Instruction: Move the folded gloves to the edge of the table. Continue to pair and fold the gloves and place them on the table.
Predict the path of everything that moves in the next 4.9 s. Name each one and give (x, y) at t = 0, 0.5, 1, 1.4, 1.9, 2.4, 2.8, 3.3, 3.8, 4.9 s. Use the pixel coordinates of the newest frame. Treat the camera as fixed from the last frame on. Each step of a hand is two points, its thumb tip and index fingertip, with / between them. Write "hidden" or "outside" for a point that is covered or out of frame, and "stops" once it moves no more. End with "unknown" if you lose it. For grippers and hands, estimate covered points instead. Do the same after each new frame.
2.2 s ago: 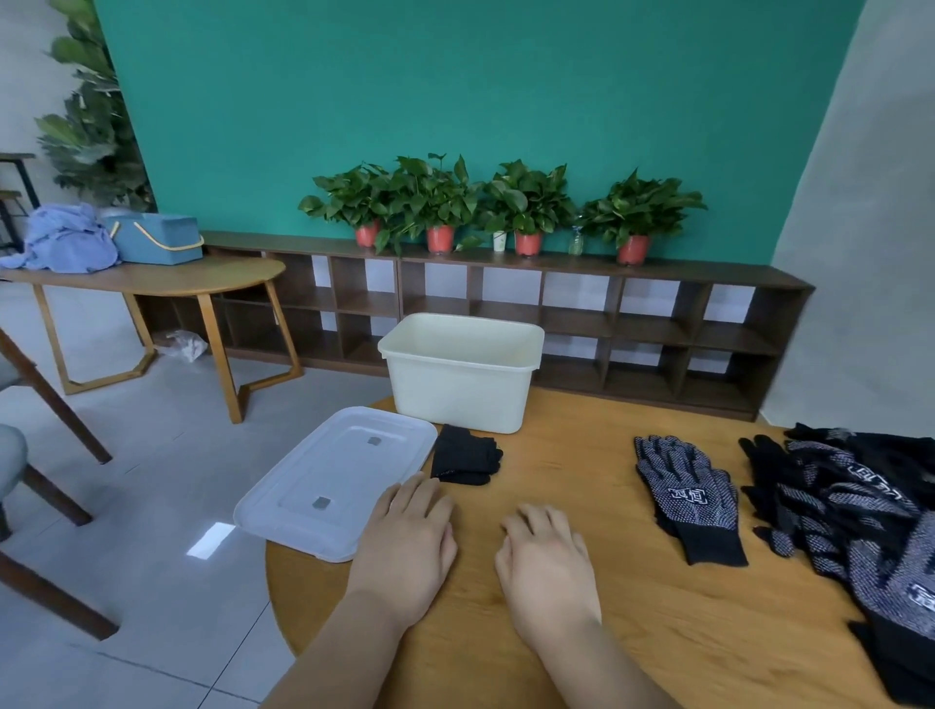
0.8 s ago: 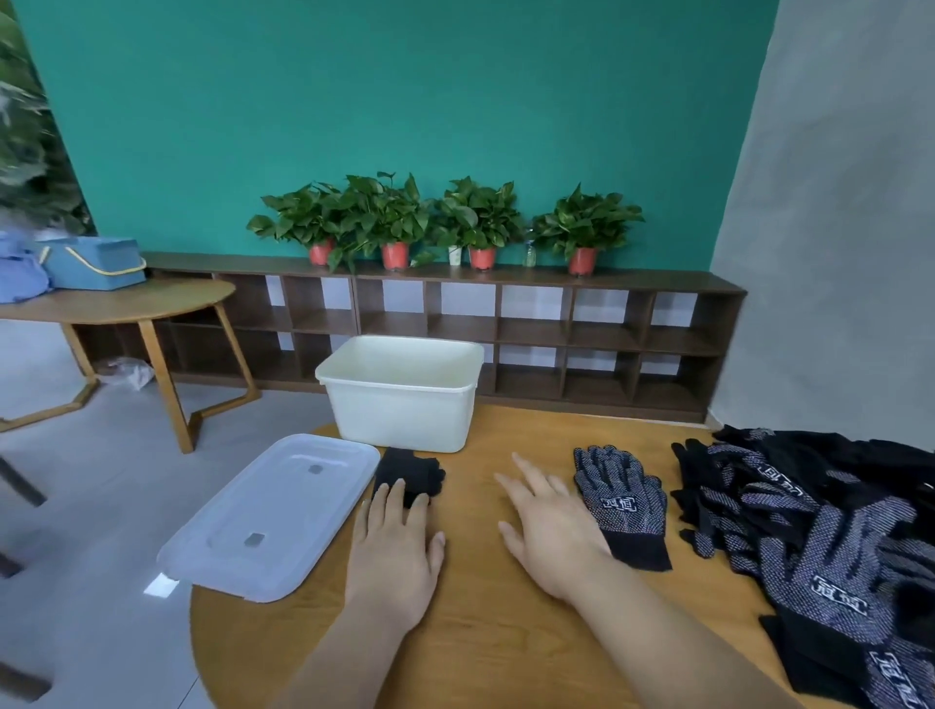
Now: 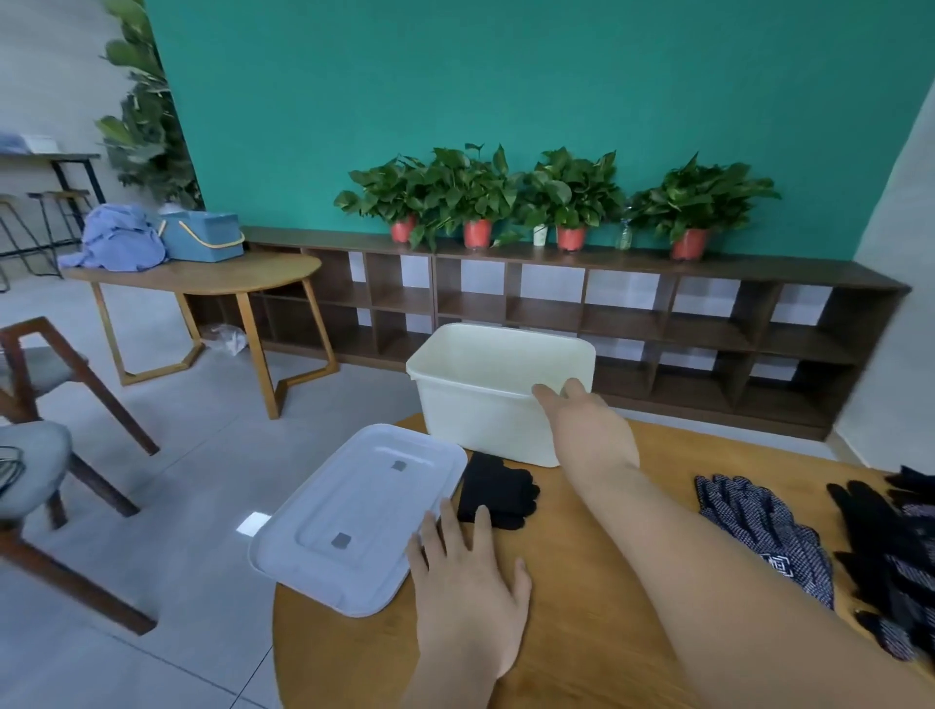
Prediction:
white plastic bin: (500, 392) (560, 409) stops
translucent plastic lid: (359, 515) (374, 485) (389, 466) stops
black dotted work glove: (767, 541) (767, 541) (767, 541) (767, 541) (767, 541) (767, 541) (767, 541) (775, 546) (734, 649) (620, 645)
left hand: (519, 561)/(483, 522) (502, 499)/(469, 461) (484, 516)/(463, 491) (494, 534)/(470, 488) (574, 588)/(554, 523) outside/(840, 685) outside/(825, 654) (797, 635)/(807, 575) outside outside/(662, 664)
right hand: (587, 440)/(541, 381) (669, 470)/(619, 403) (594, 550)/(613, 498) (593, 642)/(602, 586) (657, 682)/(659, 623) outside outside outside outside outside

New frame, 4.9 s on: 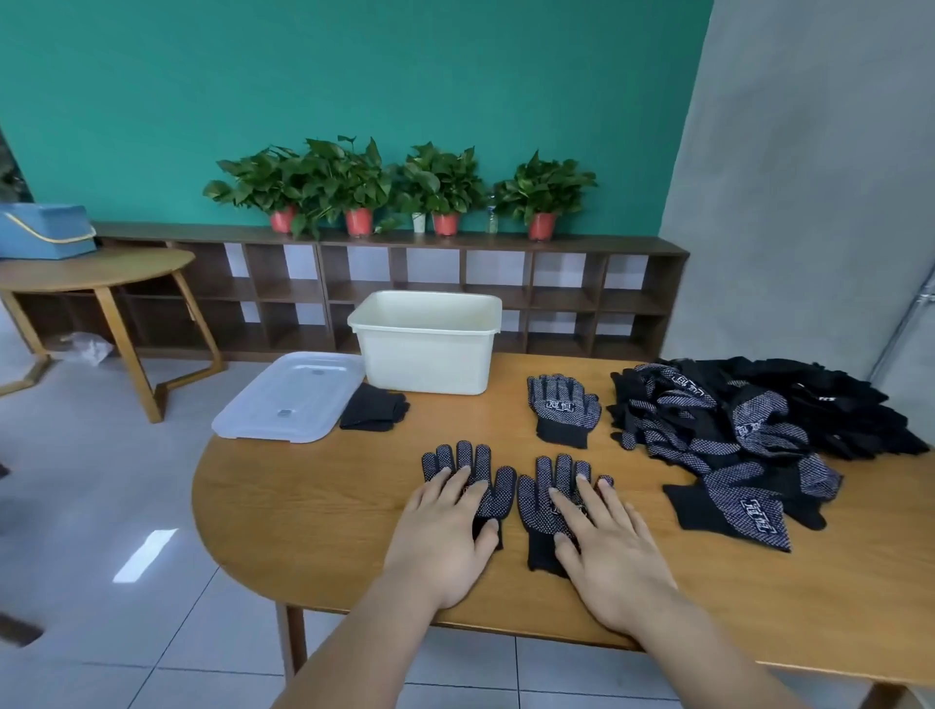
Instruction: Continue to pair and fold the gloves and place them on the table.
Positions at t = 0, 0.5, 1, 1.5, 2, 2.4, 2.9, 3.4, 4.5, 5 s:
black dotted work glove: (470, 484) (466, 493) (500, 530) (542, 525) (602, 469) (561, 455) (560, 494) (561, 495) (556, 508) (554, 508)
black dotted work glove: (557, 501) (561, 505) (560, 541) (560, 541) (560, 541) (560, 541) (560, 541) hidden (548, 519) (555, 526)
left hand: (494, 510)/(485, 469) (494, 520)/(492, 506) (520, 508)/(519, 513) (518, 506)/(511, 477) (533, 527)/(524, 478) (548, 538)/(529, 488) (552, 538)/(525, 488) (541, 540)/(520, 470) (527, 509)/(518, 477) (543, 523)/(529, 487)
right hand: (562, 524)/(560, 479) (557, 534)/(557, 510) (542, 542)/(545, 516) (583, 524)/(589, 524) (613, 406)/(604, 405) (576, 489)/(563, 477) (575, 551)/(563, 534) (559, 547)/(551, 532) (548, 522)/(548, 490) (563, 529)/(558, 500)

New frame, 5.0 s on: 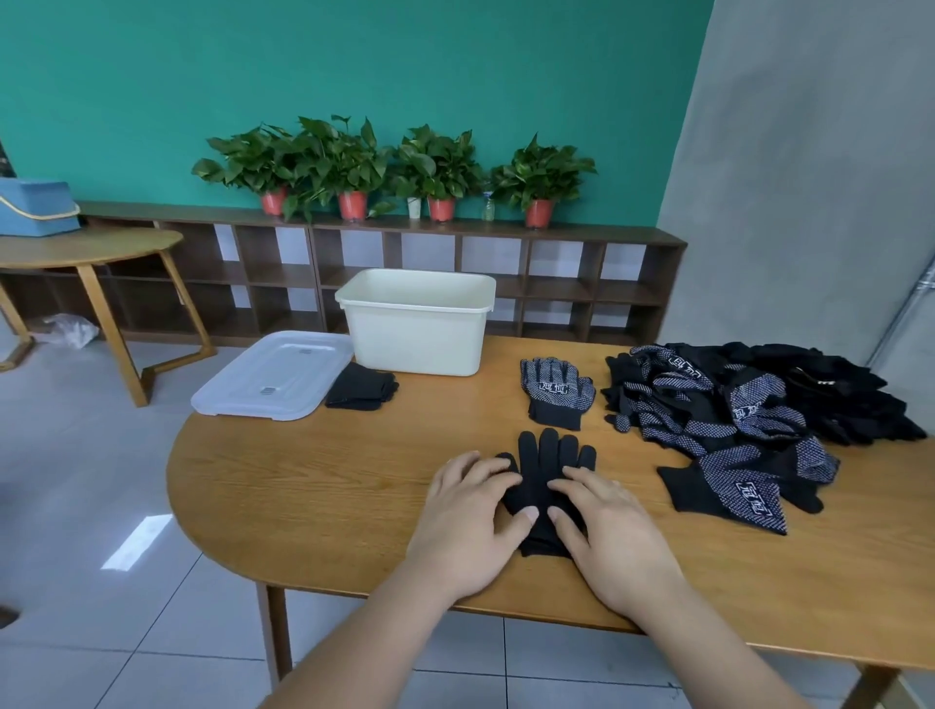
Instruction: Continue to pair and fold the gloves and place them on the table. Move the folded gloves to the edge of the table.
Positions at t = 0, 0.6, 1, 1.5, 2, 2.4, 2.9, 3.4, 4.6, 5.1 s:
black dotted work glove: (545, 490) (546, 483) (545, 484) (542, 474) (552, 481) (554, 484) (544, 483) (514, 482) (402, 447) (385, 354)
black dotted work glove: (545, 500) (548, 494) (548, 494) (543, 485) (553, 488) (555, 489) (545, 489) (513, 488) (401, 451) (384, 358)
left hand: (533, 501)/(520, 466) (536, 534)/(534, 511) (536, 532)/(533, 509) (541, 534)/(532, 496) (525, 498)/(519, 476) (513, 504)/(521, 466) (544, 530)/(550, 500) (497, 482)/(495, 472) (359, 438)/(383, 425) (355, 345)/(367, 328)
right hand: (554, 509)/(550, 480) (565, 543)/(565, 537) (552, 539)/(558, 536) (557, 517)/(558, 512) (571, 500)/(578, 503) (576, 484)/(587, 477) (563, 484)/(565, 449) (535, 506)/(528, 490) (469, 460)/(456, 441) (461, 461)/(452, 449)

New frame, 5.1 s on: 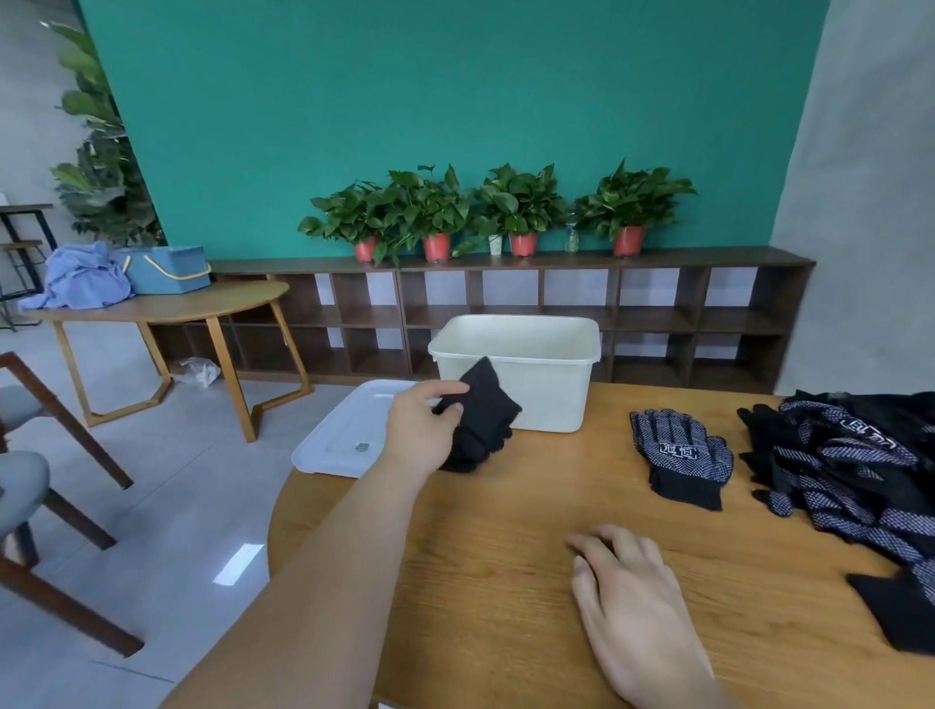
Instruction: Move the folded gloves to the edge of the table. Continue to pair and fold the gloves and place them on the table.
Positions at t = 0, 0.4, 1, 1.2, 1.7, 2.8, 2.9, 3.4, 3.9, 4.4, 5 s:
black dotted work glove: (481, 411) (465, 435) (463, 432) (456, 440) stops
black dotted work glove: (481, 417) (465, 440) (463, 435) (456, 440) stops
black dotted work glove: (901, 607) (901, 607) (901, 607) (901, 607) (901, 607) (771, 552) (772, 552) (790, 556) (793, 559) (785, 558) (709, 574)
black dotted work glove: (682, 456) (682, 456) (682, 456) (682, 456) (682, 456) (682, 456) (682, 456) (684, 449) (680, 427) (615, 546) (575, 552)
left hand: (451, 405)/(464, 386) (434, 446)/(437, 422) (490, 459)/(470, 424) (537, 485)/(522, 450) (630, 557)/(598, 511) (640, 569)/(632, 529) (649, 559)/(650, 520) (657, 516)/(686, 493) (648, 431)/(659, 401) (624, 609)/(635, 571) (601, 613)/(592, 559)
right hand: (582, 555)/(564, 531) (572, 565)/(562, 552) (581, 551)/(566, 527) (623, 546)/(605, 515) (698, 570)/(701, 514) (744, 628)/(735, 615) (746, 627)/(741, 617) (759, 624)/(754, 618) (756, 625)/(753, 618) (739, 622)/(742, 616) (717, 622)/(709, 626)

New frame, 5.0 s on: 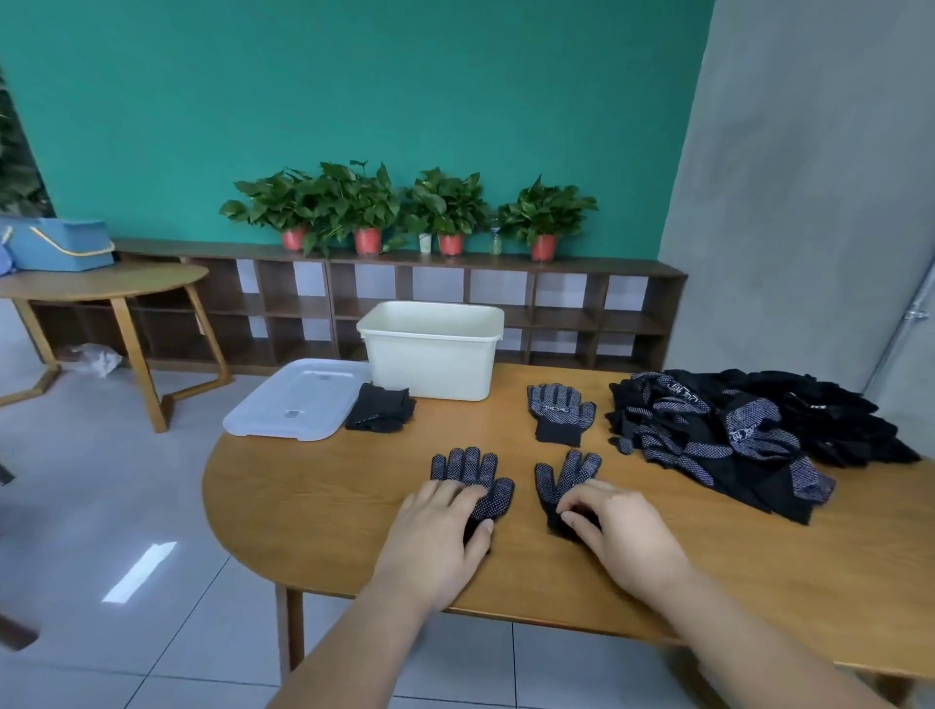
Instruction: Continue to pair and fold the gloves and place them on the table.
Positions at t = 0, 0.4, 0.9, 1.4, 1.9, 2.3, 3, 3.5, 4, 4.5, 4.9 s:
black dotted work glove: (567, 488) (580, 466) (552, 478) (566, 491) (559, 493) (569, 496) (567, 517) stops
black dotted work glove: (473, 484) (471, 482) (467, 482) (461, 483) (460, 486) (459, 486) (461, 490) (492, 498) (531, 517) (585, 485) (627, 416)
left hand: (485, 514)/(483, 482) (490, 519)/(490, 485) (489, 521)/(487, 485) (495, 523)/(489, 478) (496, 526)/(499, 485) (505, 525)/(508, 488) (486, 524)/(483, 518) (519, 497)/(518, 504) (523, 504)/(519, 479) (527, 509)/(516, 470) (550, 528)/(536, 482)
right hand: (566, 515)/(560, 517) (590, 390)/(584, 399) (571, 507)/(568, 506) (550, 512)/(553, 481) (533, 501)/(545, 464) (549, 527)/(537, 500) (562, 529)/(568, 536) (552, 515)/(551, 513) (563, 532)/(562, 527) (614, 442)/(609, 443) (651, 372)/(636, 363)

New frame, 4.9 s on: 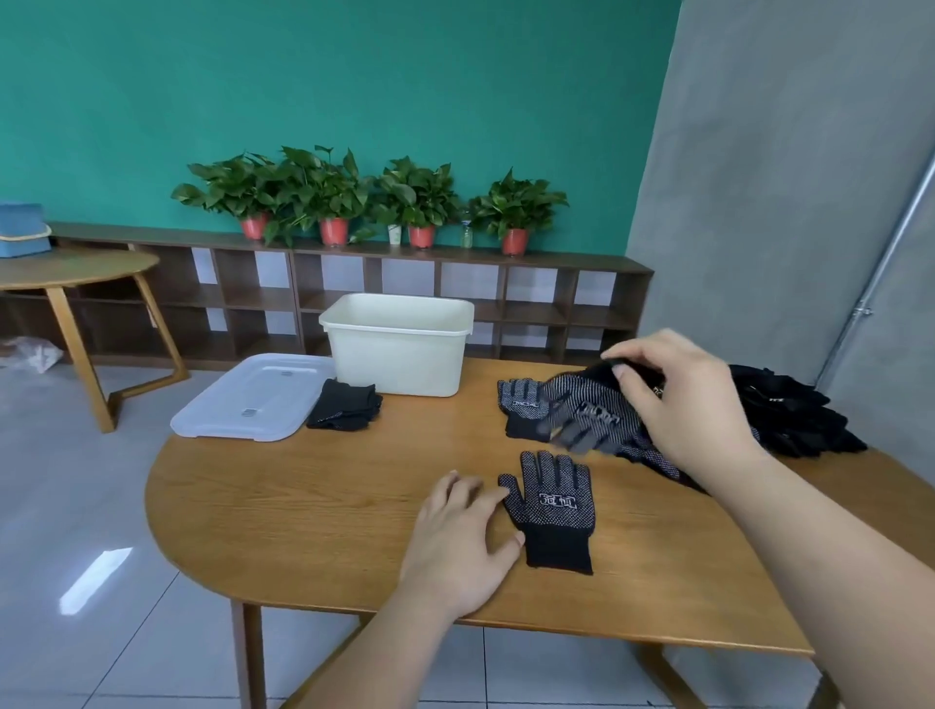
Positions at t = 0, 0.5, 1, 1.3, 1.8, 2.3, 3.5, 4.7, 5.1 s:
black dotted work glove: (596, 412) (557, 484) (556, 486) (554, 487) (551, 467) (545, 494) (537, 497) (539, 506) (536, 507)
left hand: (519, 528)/(506, 480) (532, 538)/(506, 487) (533, 538)/(505, 487) (531, 534)/(511, 482) (537, 538)/(506, 469) (536, 539)/(503, 470) (535, 531)/(505, 471) (535, 529)/(498, 467) (541, 570)/(531, 539)
right hand: (621, 368)/(606, 359) (570, 530)/(554, 516) (566, 544)/(550, 526) (566, 537)/(562, 517) (569, 489)/(568, 478) (578, 568)/(555, 546) (509, 477)/(529, 446) (555, 520)/(564, 485) (553, 527)/(554, 491)

